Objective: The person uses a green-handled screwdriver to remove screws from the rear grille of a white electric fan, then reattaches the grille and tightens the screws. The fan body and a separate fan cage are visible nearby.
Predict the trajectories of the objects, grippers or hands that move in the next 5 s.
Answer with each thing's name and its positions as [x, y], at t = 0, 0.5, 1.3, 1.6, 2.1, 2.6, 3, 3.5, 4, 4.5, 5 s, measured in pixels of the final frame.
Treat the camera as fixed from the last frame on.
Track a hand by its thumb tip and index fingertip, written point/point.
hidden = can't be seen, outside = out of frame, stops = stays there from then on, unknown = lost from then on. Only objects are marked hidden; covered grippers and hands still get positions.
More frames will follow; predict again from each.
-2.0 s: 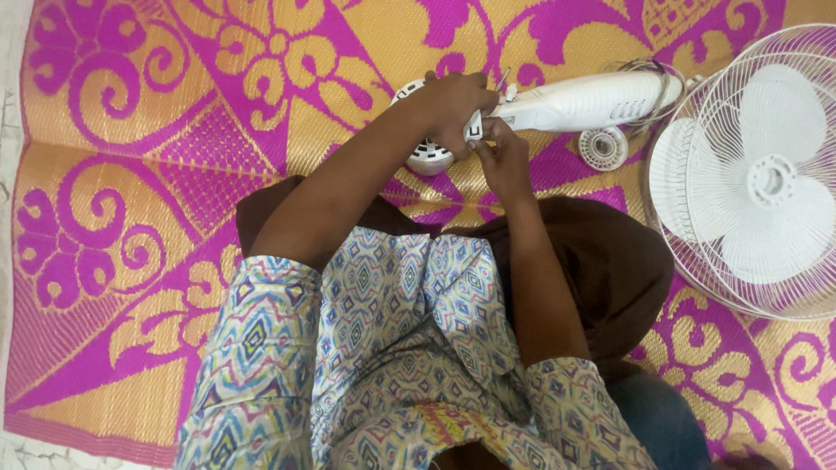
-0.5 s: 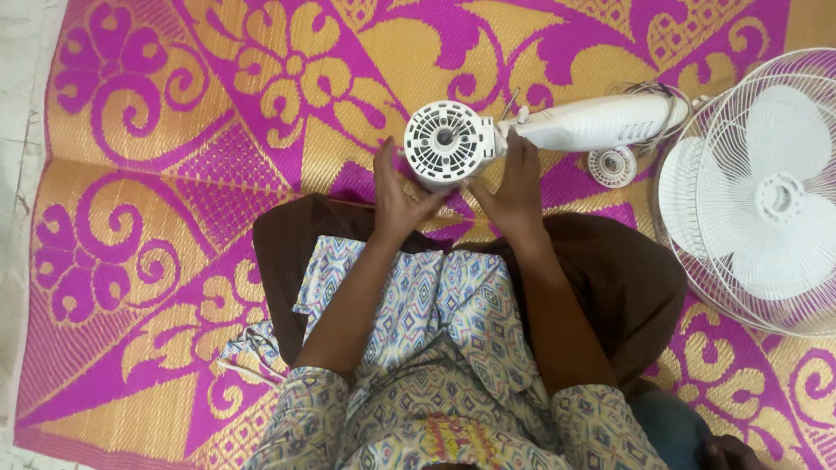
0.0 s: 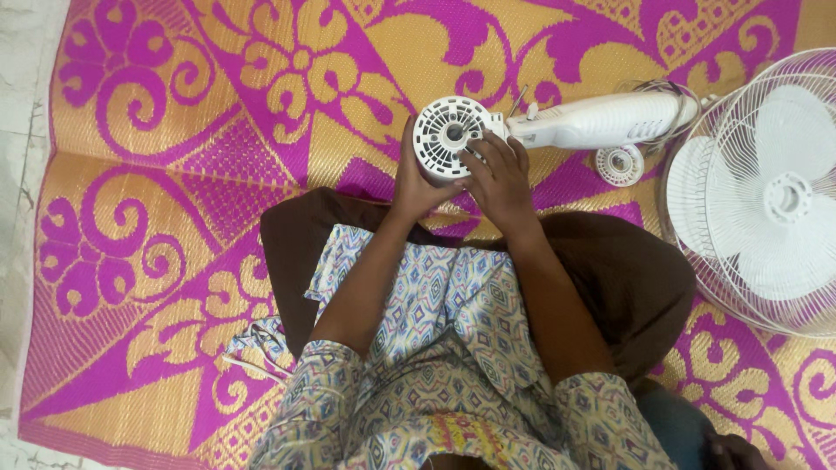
white fan body with motor housing: [549, 127] [547, 130] [543, 131] [544, 128] [546, 127] [553, 125] [558, 125] [560, 129] [563, 137] [561, 132] [551, 135]
left hand: [466, 185]/[413, 117] [465, 182]/[419, 120] [466, 184]/[416, 123] [463, 180]/[415, 121] [467, 180]/[417, 120] [470, 182]/[420, 108] [468, 181]/[483, 107] [469, 183]/[486, 117] [487, 204]/[487, 113] [482, 202]/[493, 136] [483, 208]/[493, 150]
right hand: [459, 182]/[461, 155] [456, 183]/[459, 156] [452, 182]/[456, 158] [453, 181]/[457, 156] [465, 175]/[472, 156] [493, 150]/[491, 139] [476, 178]/[484, 148] [490, 160]/[488, 141] [488, 156]/[496, 158] [479, 165]/[496, 163] [491, 186]/[495, 164]

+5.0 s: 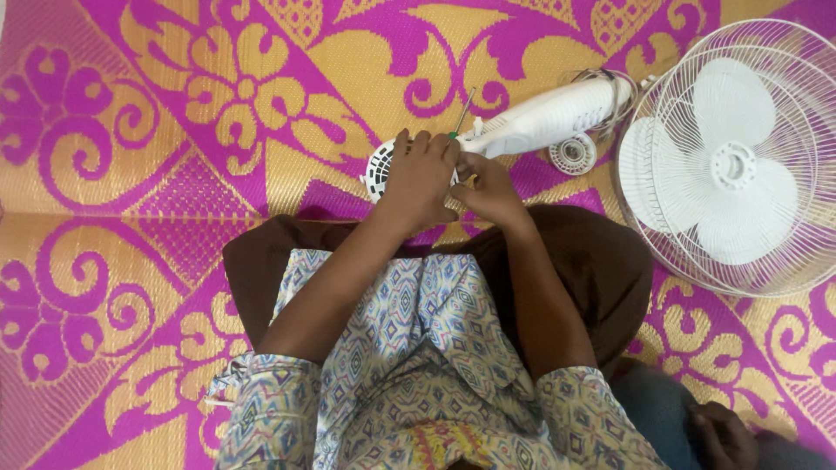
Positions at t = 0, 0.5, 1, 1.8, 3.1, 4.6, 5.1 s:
left hand: [449, 214]/[451, 155] [452, 196]/[450, 150] [447, 194]/[451, 153] [439, 211]/[398, 129] [416, 195]/[385, 135] [435, 157]/[377, 114] [436, 156]/[376, 113]
right hand: [457, 190]/[458, 168] [449, 196]/[451, 143] [462, 184]/[452, 149] [455, 174]/[465, 147] [423, 171]/[450, 157] [418, 201]/[415, 181] [419, 201]/[417, 184]

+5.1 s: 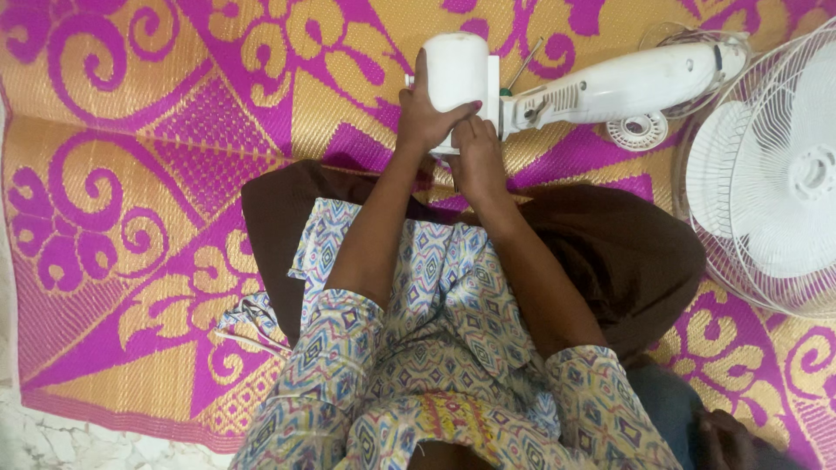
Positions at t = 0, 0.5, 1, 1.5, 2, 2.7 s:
left hand: [477, 109]/[416, 51] [481, 118]/[417, 57] [485, 131]/[430, 57] [487, 132]/[432, 56] [486, 129]/[433, 55] [493, 135]/[441, 58]
right hand: [454, 158]/[455, 139] [486, 163]/[489, 140] [485, 162]/[490, 144] [477, 166]/[499, 147] [472, 162]/[496, 144] [481, 168]/[498, 150]

